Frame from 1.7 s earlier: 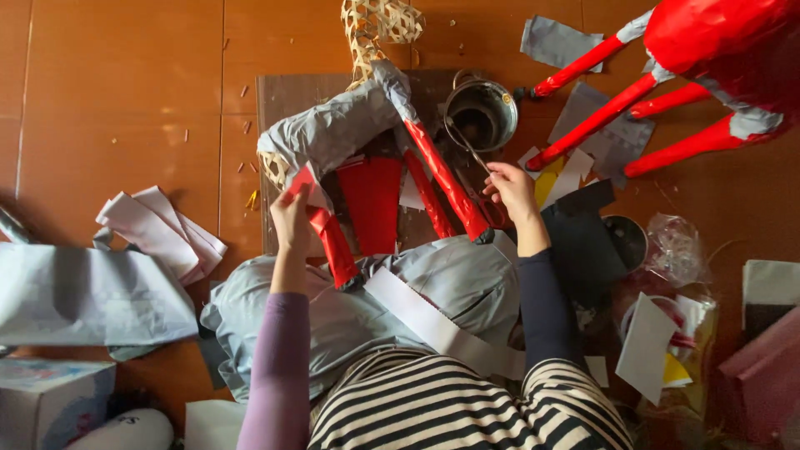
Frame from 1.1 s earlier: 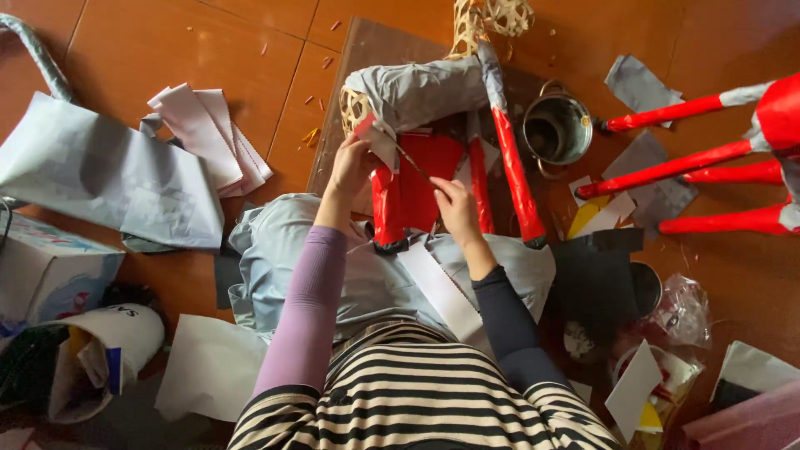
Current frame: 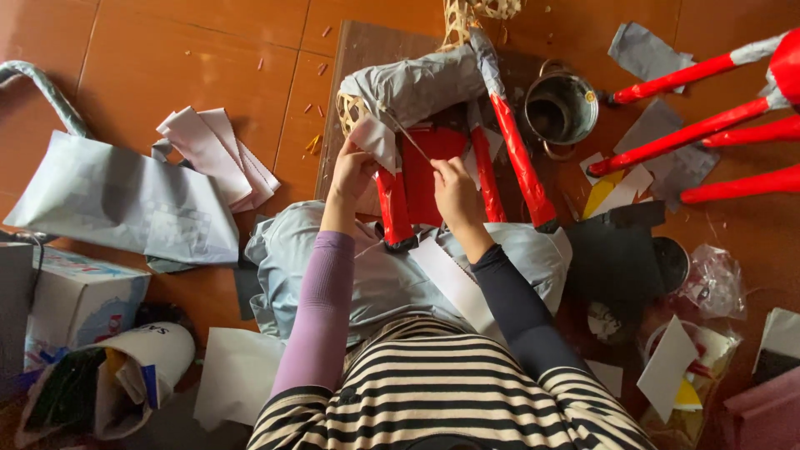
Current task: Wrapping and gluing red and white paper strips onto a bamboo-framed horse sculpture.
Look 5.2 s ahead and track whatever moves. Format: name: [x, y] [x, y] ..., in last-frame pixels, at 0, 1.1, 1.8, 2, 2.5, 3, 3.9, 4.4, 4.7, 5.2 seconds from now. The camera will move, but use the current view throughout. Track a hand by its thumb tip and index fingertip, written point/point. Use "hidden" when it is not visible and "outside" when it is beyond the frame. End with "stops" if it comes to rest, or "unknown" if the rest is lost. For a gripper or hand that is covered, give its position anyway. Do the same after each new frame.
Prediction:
thin glue stick: [408, 135] [529, 139] [572, 132] stops
short red paper piece with white back: [376, 141] [375, 134] [412, 134] [415, 137] [415, 142] [404, 151] [393, 164] [397, 174] [398, 171] [397, 167]
left hand: [371, 154]/[369, 124] [371, 146]/[372, 118] [366, 121]/[385, 115] [362, 122]/[383, 118] [383, 150]/[379, 150] [409, 161]/[376, 144] [380, 165]/[351, 153] [377, 163]/[384, 169] [378, 162]/[384, 159] [370, 154]/[389, 150]
right hand: [432, 174]/[430, 165] [545, 162]/[542, 156] [393, 165]/[399, 168] [400, 147]/[407, 159] [418, 143]/[420, 155] [422, 151]/[420, 157] [378, 143]/[375, 142] [383, 150]/[378, 148] [388, 176]/[394, 162] [391, 186]/[402, 163]

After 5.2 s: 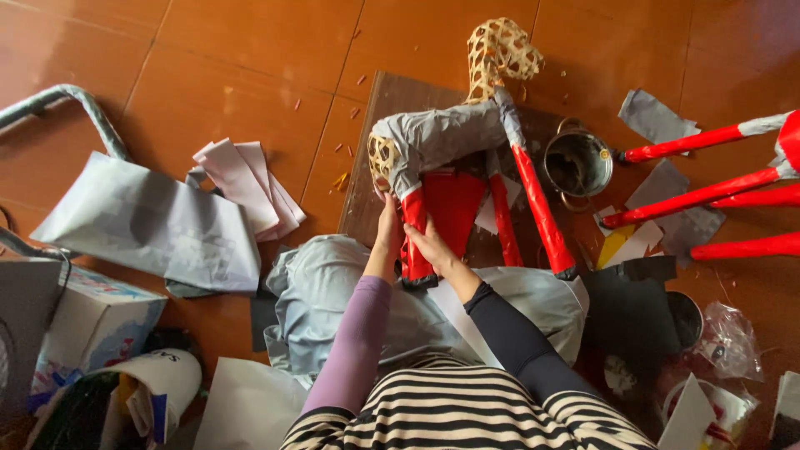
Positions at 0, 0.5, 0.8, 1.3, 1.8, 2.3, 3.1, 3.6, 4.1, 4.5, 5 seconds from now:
bamboo horse frame with grey body and red legs: [440, 140] [443, 140] [445, 138] [446, 124] [427, 54] [346, 32] [320, 86] [315, 102] stops
short red paper piece with white back: [411, 206] [412, 202] [415, 199] [416, 185] hidden hidden hidden hidden hidden hidden hidden
long white-backed red paper strip: [459, 319] [459, 319] [459, 319] [459, 319] [459, 319] [459, 319] [459, 319] [459, 319] [447, 292] [457, 274] [444, 244]
left hand: [386, 193]/[403, 190] [393, 197]/[394, 185] [396, 195]/[388, 180] [379, 175]/[374, 169] [382, 189]/[393, 186] [325, 203]/[308, 177] [309, 212]/[297, 193] [285, 237]/[303, 232] [395, 266]/[396, 260] [413, 261]/[409, 239] [350, 199]/[339, 181]
right hand: [405, 223]/[416, 203] [409, 218]/[415, 201] [409, 216]/[416, 197] [409, 216]/[417, 193] [422, 169]/[414, 137] [384, 198]/[384, 158] [371, 203]/[367, 175] [432, 226]/[433, 229] [434, 296]/[435, 269] [437, 271]/[438, 258] [469, 289]/[468, 284]

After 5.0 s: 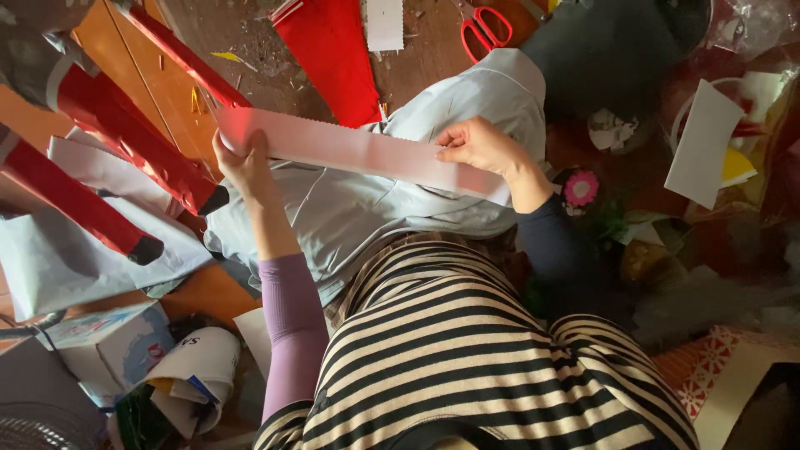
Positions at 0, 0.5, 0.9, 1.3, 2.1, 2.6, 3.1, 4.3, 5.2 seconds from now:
thin glue stick: outside outside outside outside outside outside outside outside [380, 22]
long white-backed red paper strip: [356, 150] [411, 180] [403, 188] [403, 185] [465, 145] [381, 167] [327, 131] [314, 89] [308, 89]
long white-backed red paper strip: hidden hidden hidden hidden [385, 169] [451, 142] [326, 137] [340, 79] [340, 79]
left hand: [258, 132]/[232, 120] [389, 166]/[379, 125] [397, 167]/[393, 165] [388, 163]/[386, 159] [356, 148]/[364, 157] [371, 127]/[390, 147] [348, 155]/[326, 112] [346, 140]/[347, 134] [359, 132]/[363, 127]
right hand: [438, 158]/[438, 150] [409, 163]/[400, 153] [399, 156]/[402, 155] [390, 148]/[398, 155] [380, 151]/[378, 140] [345, 311]/[352, 298] [355, 150]/[352, 125] outside [408, 42]/[396, 24]

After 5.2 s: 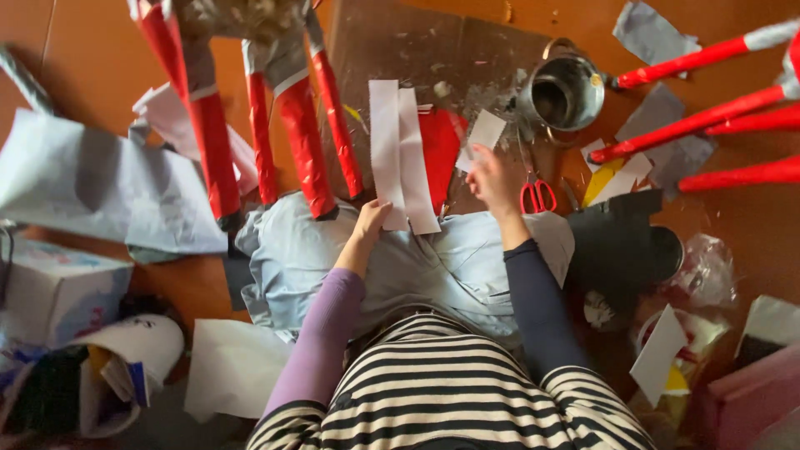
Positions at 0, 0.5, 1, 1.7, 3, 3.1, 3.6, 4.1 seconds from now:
bamboo horse frame with grey body and red legs: [244, 50] [244, 50] [244, 50] [244, 50] [244, 50] [244, 50] [244, 50] outside
thin glue stick: [464, 140] [373, 101] [393, 221] [442, 212] [515, 138] [542, 107] [614, 142] [614, 142]
long white-backed red paper strip: [385, 153] [383, 158] [380, 144] [369, 155] [386, 202] [387, 203] [432, 189] [491, 193]
left hand: [392, 202]/[395, 201] [389, 214]/[394, 208] [377, 195]/[385, 194] [375, 199]/[387, 195] [388, 240]/[406, 238] [392, 239]/[405, 235] [421, 200]/[423, 183] [313, 158]/[306, 140]
right hand: [474, 162]/[470, 147] [401, 138]/[395, 127] [422, 261]/[416, 241] [458, 249]/[454, 239] [490, 129]/[488, 120] [526, 114]/[527, 115] [440, 215]/[435, 200] [513, 207]/[511, 176]

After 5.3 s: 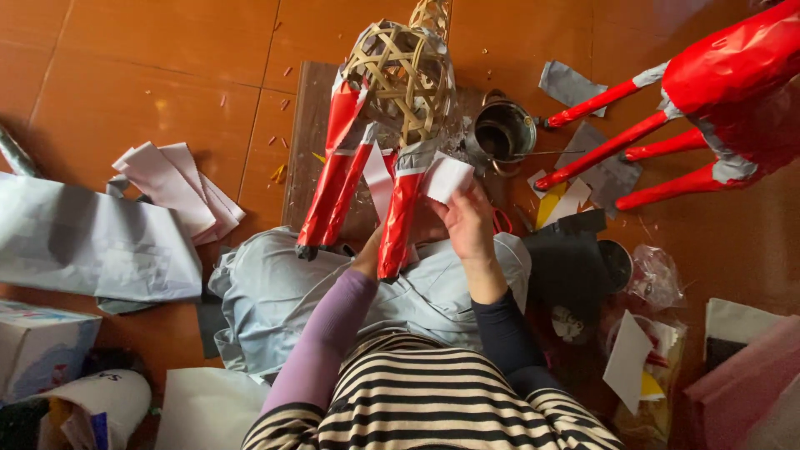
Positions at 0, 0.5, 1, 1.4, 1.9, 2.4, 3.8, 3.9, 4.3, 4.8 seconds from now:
bamboo horse frame with grey body and red legs: [394, 94] [404, 101] [393, 84] [394, 83] [395, 81] [387, 83] stops
long white-backed red paper strip: [444, 177] [453, 168] [390, 138] [376, 140] [370, 145] [386, 142] [396, 140] [395, 140] [399, 142] [401, 145]
left hand: [389, 177]/[410, 179] [383, 160]/[400, 148] [383, 150]/[403, 166] [368, 149]/[394, 139] [363, 148]/[382, 134] [381, 146]/[394, 139] [428, 172]/[405, 131] [426, 172]/[398, 132] [428, 175]/[407, 137] [427, 179]/[401, 138]
right hand: [457, 190]/[456, 166] [464, 171]/[456, 162] [400, 137]/[399, 140] [397, 161]/[386, 145] [387, 169]/[404, 151] [442, 129]/[437, 124] [436, 105]/[429, 112] [435, 104]/[431, 108] [444, 98]/[433, 98] [446, 96]/[440, 101]

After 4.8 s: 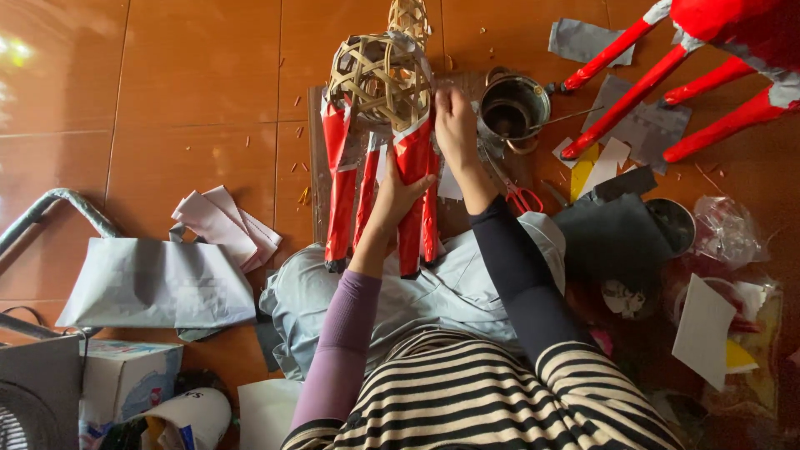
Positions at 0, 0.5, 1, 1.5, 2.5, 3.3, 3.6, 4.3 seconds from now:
bamboo horse frame with grey body and red legs: [381, 90] [380, 87] [379, 84] [366, 97] [307, 85] stops
thin glue stick: [566, 116] [566, 116] [566, 116] [566, 116] [566, 116] [566, 116] [546, 115] [487, 135]
long white-backed red paper strip: [412, 145] [414, 165] [416, 156] [403, 144] [339, 127] stops
long white-backed red paper strip: hidden [375, 176] [375, 176] [375, 176] [404, 208] [421, 206] stops
left hand: [432, 177]/[402, 142] [443, 180]/[389, 141] [411, 250]/[410, 221] [345, 252]/[336, 212] [353, 266]/[373, 263] [412, 251]/[416, 241] stops
right hand: [439, 90]/[436, 96] [399, 131]/[416, 62] [403, 123]/[435, 57] [395, 262]/[398, 200] [431, 245]/[436, 217] [482, 179]/[487, 173] [555, 107]/[557, 98] [509, 164]/[501, 157]

